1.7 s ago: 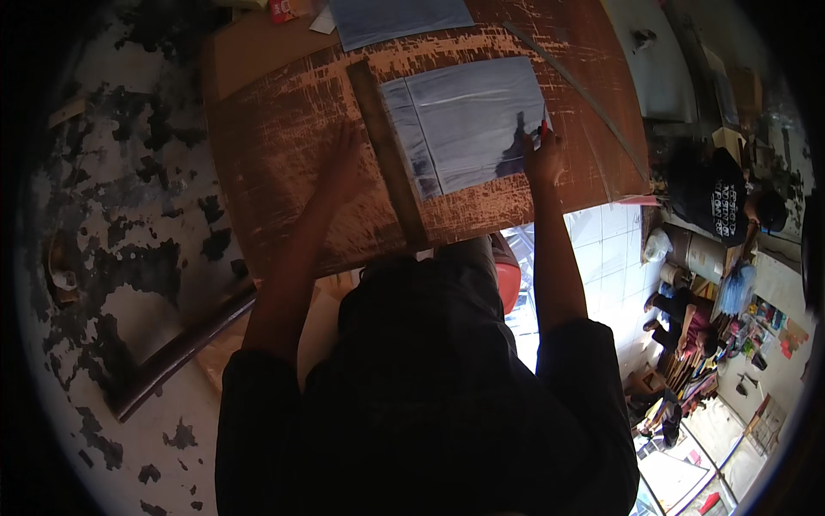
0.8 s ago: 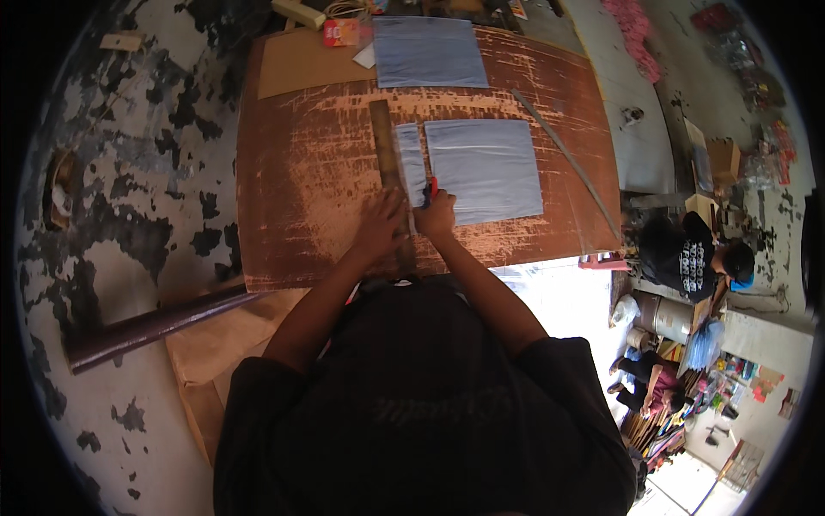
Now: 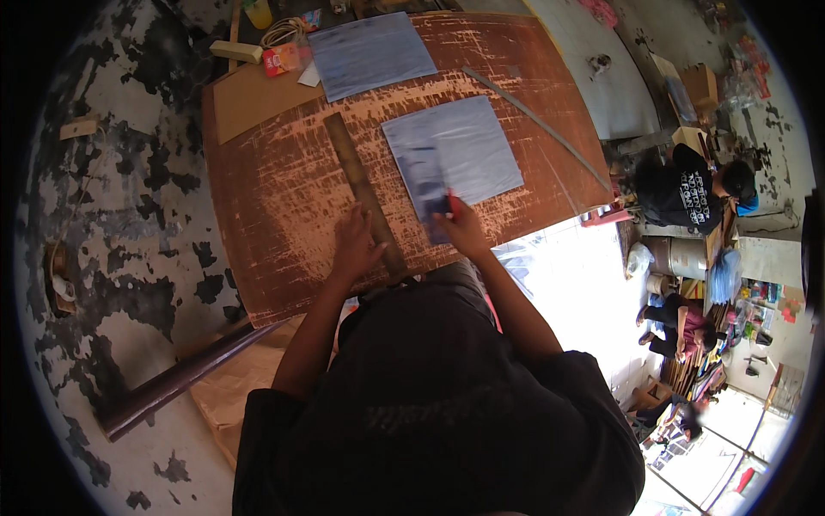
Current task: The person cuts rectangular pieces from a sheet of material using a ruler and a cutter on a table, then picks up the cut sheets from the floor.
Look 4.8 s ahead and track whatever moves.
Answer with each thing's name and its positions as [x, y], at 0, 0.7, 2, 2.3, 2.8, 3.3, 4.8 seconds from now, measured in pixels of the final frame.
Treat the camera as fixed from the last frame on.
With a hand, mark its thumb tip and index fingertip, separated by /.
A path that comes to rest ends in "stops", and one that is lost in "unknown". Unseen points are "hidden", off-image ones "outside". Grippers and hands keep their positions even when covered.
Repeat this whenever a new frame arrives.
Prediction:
red utility cutter: [454, 204] [532, 294] [523, 152] [503, 90] [437, 53] [430, 65] [533, 147]
small bluish plastic sheet stack: [460, 152] [460, 152] [450, 154] [427, 93] [375, 51] stops
left hand: [384, 245]/[370, 212] [359, 242]/[347, 216] [386, 194]/[385, 193] [360, 133]/[356, 132] [329, 87]/[317, 90] [337, 102]/[316, 89] [357, 341]/[348, 358]
right hand: [435, 216]/[439, 203] [515, 293]/[515, 296] [510, 167]/[517, 167] [489, 103]/[494, 105] [428, 64]/[436, 56] [426, 75]/[429, 64] [532, 157]/[537, 143]

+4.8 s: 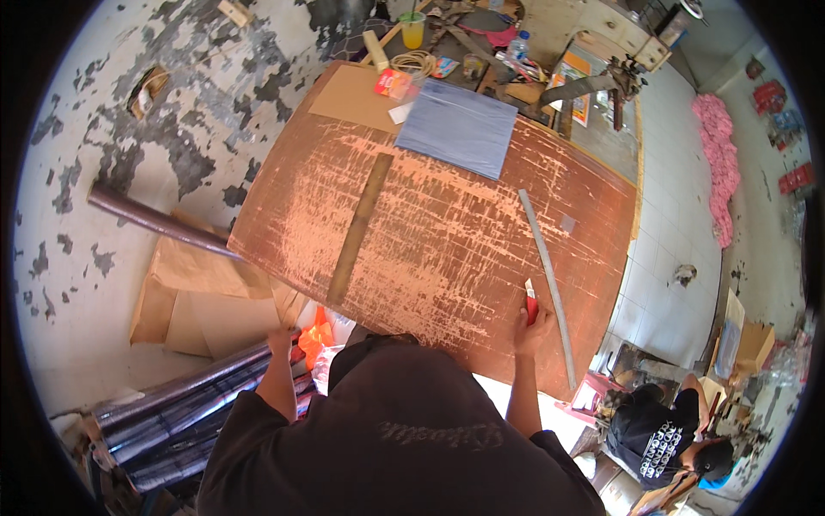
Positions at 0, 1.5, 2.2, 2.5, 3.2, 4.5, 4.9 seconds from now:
left hand: [285, 324]/[272, 329] [418, 312]/[416, 301] [417, 310]/[418, 297] stops
right hand: [524, 311]/[538, 302] [477, 325]/[487, 315] [478, 322]/[490, 313] [480, 319]/[493, 310] [479, 323]/[494, 314] [476, 319]/[490, 307] [477, 319]/[491, 307]

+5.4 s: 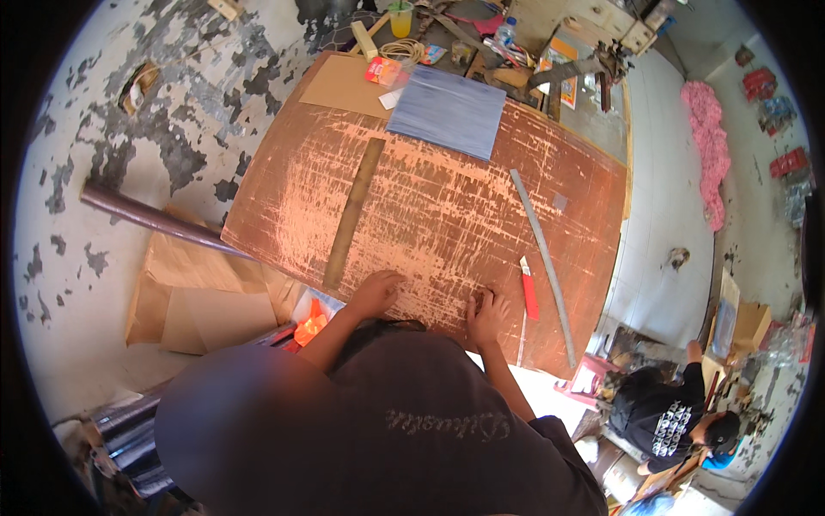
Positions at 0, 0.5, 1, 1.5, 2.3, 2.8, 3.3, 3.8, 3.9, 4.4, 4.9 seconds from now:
left hand: [395, 292]/[404, 278] [392, 295]/[407, 286] [374, 296]/[398, 291] [367, 298]/[399, 291] [415, 297]/[410, 274] [472, 331]/[468, 317] [485, 477]/[486, 469] [424, 461]/[427, 457] [421, 462]/[425, 458] [409, 476]/[410, 473] [412, 472]/[412, 470]
right hand: [472, 299]/[483, 291] [478, 316]/[488, 308] [402, 406]/[399, 411] [329, 394]/[328, 396] [362, 410]/[356, 406] [369, 432]/[367, 425] [346, 418]/[347, 412] [401, 464]/[394, 456] [394, 471]/[385, 464] [382, 467]/[369, 460] [393, 477]/[389, 467]

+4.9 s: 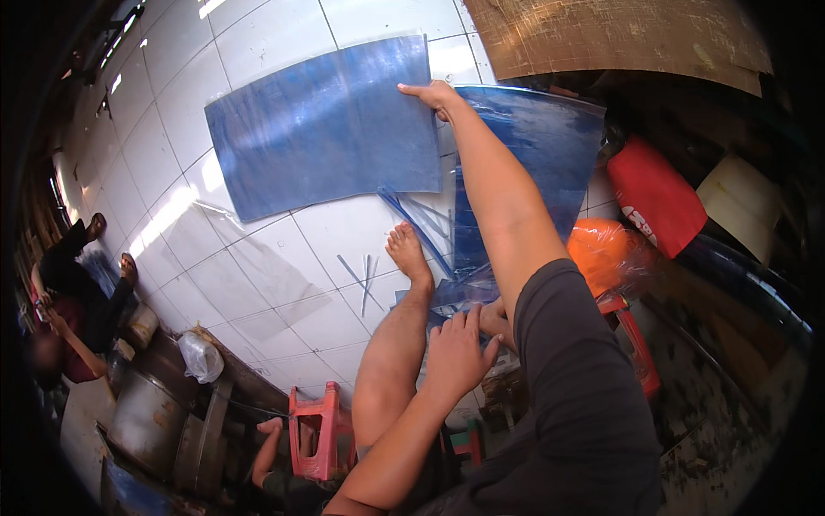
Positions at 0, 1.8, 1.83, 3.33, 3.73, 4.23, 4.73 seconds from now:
large bluish plastic sheet stack: [325, 126] [630, 515] [633, 515] [614, 485] [615, 474] [606, 477] [604, 473]
left hand: [494, 343]/[473, 307] outside outside [646, 498]/[654, 486] [627, 490]/[631, 481] [619, 482]/[623, 477] [606, 478]/[616, 475]
right hand: [397, 92]/[417, 96] outside outside [610, 496]/[610, 483] [636, 486]/[644, 464] [581, 508]/[578, 500] [539, 513]/[533, 515]

